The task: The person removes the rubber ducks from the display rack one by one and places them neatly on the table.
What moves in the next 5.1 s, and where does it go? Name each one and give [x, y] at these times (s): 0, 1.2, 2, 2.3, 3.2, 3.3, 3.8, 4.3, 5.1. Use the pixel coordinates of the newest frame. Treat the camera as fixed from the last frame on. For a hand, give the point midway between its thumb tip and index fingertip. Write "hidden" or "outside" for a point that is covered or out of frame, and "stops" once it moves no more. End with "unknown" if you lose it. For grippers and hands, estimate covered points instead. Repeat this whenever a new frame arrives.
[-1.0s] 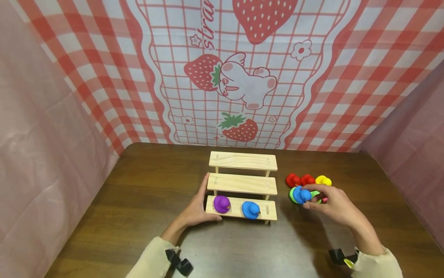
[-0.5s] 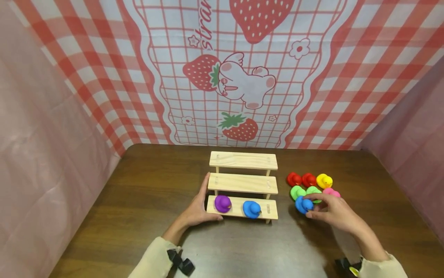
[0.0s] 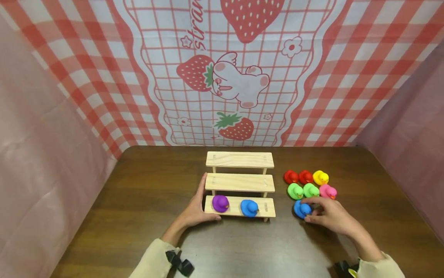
right hand: [305, 210] [304, 210] [306, 201] [292, 198] [268, 205] [266, 206] [257, 207] stops

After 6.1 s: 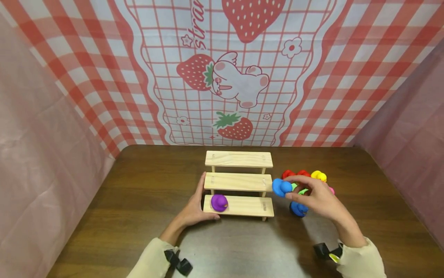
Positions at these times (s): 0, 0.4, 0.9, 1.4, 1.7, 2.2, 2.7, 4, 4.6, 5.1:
blue rubber duck: [282, 188] [295, 186] [307, 190] [315, 196] [317, 200] [318, 203] [318, 206] stops
right hand: [288, 188] [301, 187] [313, 190] [320, 195] [322, 199] [324, 203] [324, 206] [322, 209] [321, 210] [331, 200]

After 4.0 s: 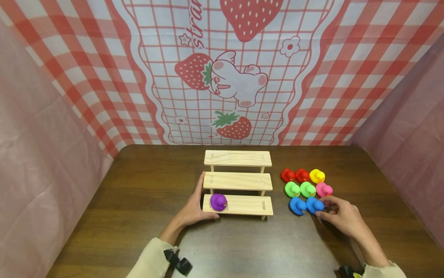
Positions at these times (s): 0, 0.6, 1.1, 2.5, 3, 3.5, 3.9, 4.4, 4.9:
right hand: [320, 207] [320, 208] [329, 199] [262, 189] [240, 194] [229, 201] [225, 201] stops

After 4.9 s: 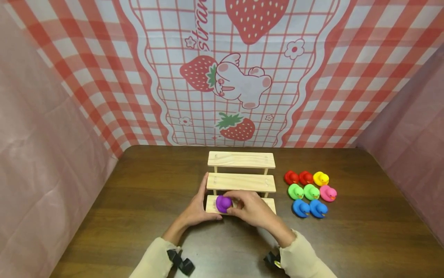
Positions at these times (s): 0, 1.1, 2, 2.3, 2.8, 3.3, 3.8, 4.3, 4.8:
purple rubber duck: [224, 204] [251, 193] [289, 185] [303, 184] [324, 189] [336, 196] [341, 199] [342, 209] [339, 210]
right hand: [228, 204] [257, 194] [296, 186] [309, 186] [329, 189] [342, 196] [347, 200] [348, 209] [345, 210]

